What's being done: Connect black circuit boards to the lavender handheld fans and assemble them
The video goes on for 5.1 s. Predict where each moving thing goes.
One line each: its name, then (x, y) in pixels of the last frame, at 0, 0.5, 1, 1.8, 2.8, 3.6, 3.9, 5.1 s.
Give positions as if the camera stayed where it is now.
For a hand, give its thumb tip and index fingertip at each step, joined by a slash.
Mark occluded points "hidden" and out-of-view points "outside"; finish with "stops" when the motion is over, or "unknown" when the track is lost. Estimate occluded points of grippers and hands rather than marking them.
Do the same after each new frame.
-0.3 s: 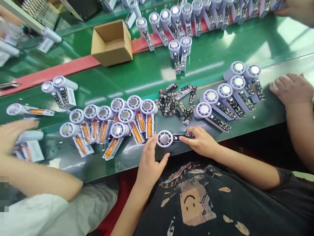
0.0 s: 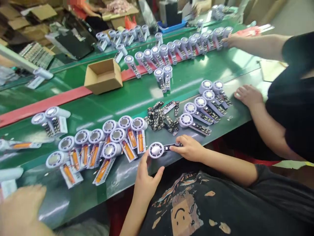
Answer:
lavender fan with black circuit board: (164, 149) (188, 139) (192, 136) (195, 129) (193, 127) stops
lavender fan with orange battery: (140, 132) (140, 132) (140, 132) (140, 132) (140, 132) (140, 132) (141, 127) (143, 165)
black circuit board: hidden hidden hidden hidden hidden (148, 167) (135, 171) hidden
left hand: (160, 165)/(148, 151) (163, 152)/(161, 139) (177, 117)/(177, 109) (168, 111)/(162, 103) (122, 167)/(128, 155) (149, 173)/(151, 167) (137, 173)/(137, 171) (144, 176)/(146, 167)
right hand: (178, 150)/(169, 149) (194, 145)/(193, 138) (199, 139)/(197, 134) (200, 134)/(199, 128) (183, 150)/(177, 150) (150, 166)/(148, 157) (155, 140)/(152, 134) (160, 177)/(154, 168)

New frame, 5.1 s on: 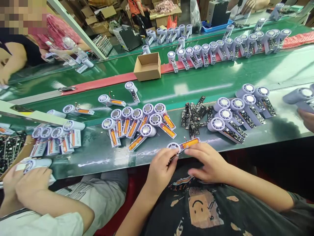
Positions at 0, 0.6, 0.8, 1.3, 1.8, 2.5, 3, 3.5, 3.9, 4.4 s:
lavender fan with orange battery: (181, 147) (182, 148) (179, 148) (178, 147) (178, 146) (180, 146) (181, 144) (186, 145) (189, 146) (192, 147)
black circuit board: hidden (188, 169) (181, 166) (181, 169) (178, 165) (178, 161) (177, 162) (184, 163) (188, 163) (188, 163)
left hand: (174, 158)/(178, 151) (185, 169)/(188, 171) (179, 167)/(183, 168) (182, 166)/(185, 168) (180, 164)/(183, 166) (172, 162)/(175, 164) (171, 163)/(174, 164) (177, 165)/(180, 167) (181, 165)/(184, 167) (181, 164)/(184, 167)
right hand: (190, 163)/(185, 154) (192, 144)/(188, 137) (189, 149)/(185, 147) (197, 149)/(195, 150) (198, 143)/(199, 144) (202, 148)/(202, 148) (206, 148)/(205, 151) (201, 147)/(199, 147) (199, 148)/(197, 146) (211, 143)/(210, 137)

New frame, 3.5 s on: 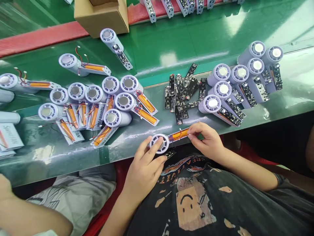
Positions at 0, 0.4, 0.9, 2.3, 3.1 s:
black circuit board: (169, 155) (174, 155) (174, 155) (174, 150) (173, 152)
right hand: (190, 135)/(188, 136) (188, 136)/(185, 135) (203, 130)/(203, 122) (204, 143)/(200, 144) (208, 138)/(206, 138)

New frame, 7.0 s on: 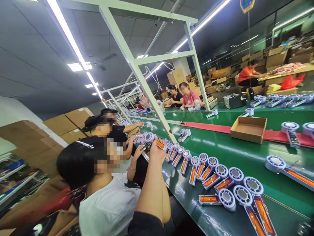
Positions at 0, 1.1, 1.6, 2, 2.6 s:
lavender fan with orange battery: (156, 141) (217, 170) (215, 136) (223, 133) (221, 152)
left hand: (155, 135)/(159, 135) (214, 164)/(221, 169) (217, 134)/(217, 133) (220, 127)/(225, 129) (230, 160)/(222, 153)

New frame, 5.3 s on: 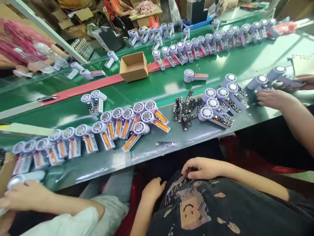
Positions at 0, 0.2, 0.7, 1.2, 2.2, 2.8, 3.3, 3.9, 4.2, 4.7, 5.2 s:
lavender fan with orange battery: (137, 134) (137, 134) (145, 137) (150, 135) (161, 139) (161, 138) (155, 142) (156, 138) (154, 137) (155, 137) (154, 139)
black circuit board: (165, 144) (165, 144) (167, 144) (186, 137) (151, 162) (160, 148) (146, 162) (159, 154) (154, 153) (154, 153) (155, 157)
right hand: (191, 177)/(184, 180) (197, 177)/(192, 179) (175, 145)/(171, 142) (185, 136)/(185, 138) (168, 139)/(166, 136) (164, 144)/(165, 142) (156, 139)/(157, 142) (161, 143)/(161, 145) (159, 142)/(157, 143) (158, 143)/(157, 146) (156, 143)/(160, 147)

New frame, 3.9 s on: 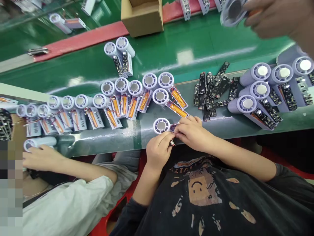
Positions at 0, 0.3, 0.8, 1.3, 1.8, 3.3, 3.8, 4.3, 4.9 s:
black circuit board: (171, 143) (166, 141) (164, 140) (165, 144) (166, 142) (166, 143) (166, 143) (167, 144) (167, 140)
left hand: (170, 139)/(176, 135) (169, 134)/(172, 134) (170, 138)/(170, 138) stops
right hand: (176, 133)/(176, 136) (174, 133)/(171, 132) (173, 134)/(171, 136) (171, 133)/(174, 138) (169, 133)/(174, 139) (169, 137)/(167, 138) (172, 138)/(174, 140) (172, 138)/(173, 140) (169, 135)/(175, 141)

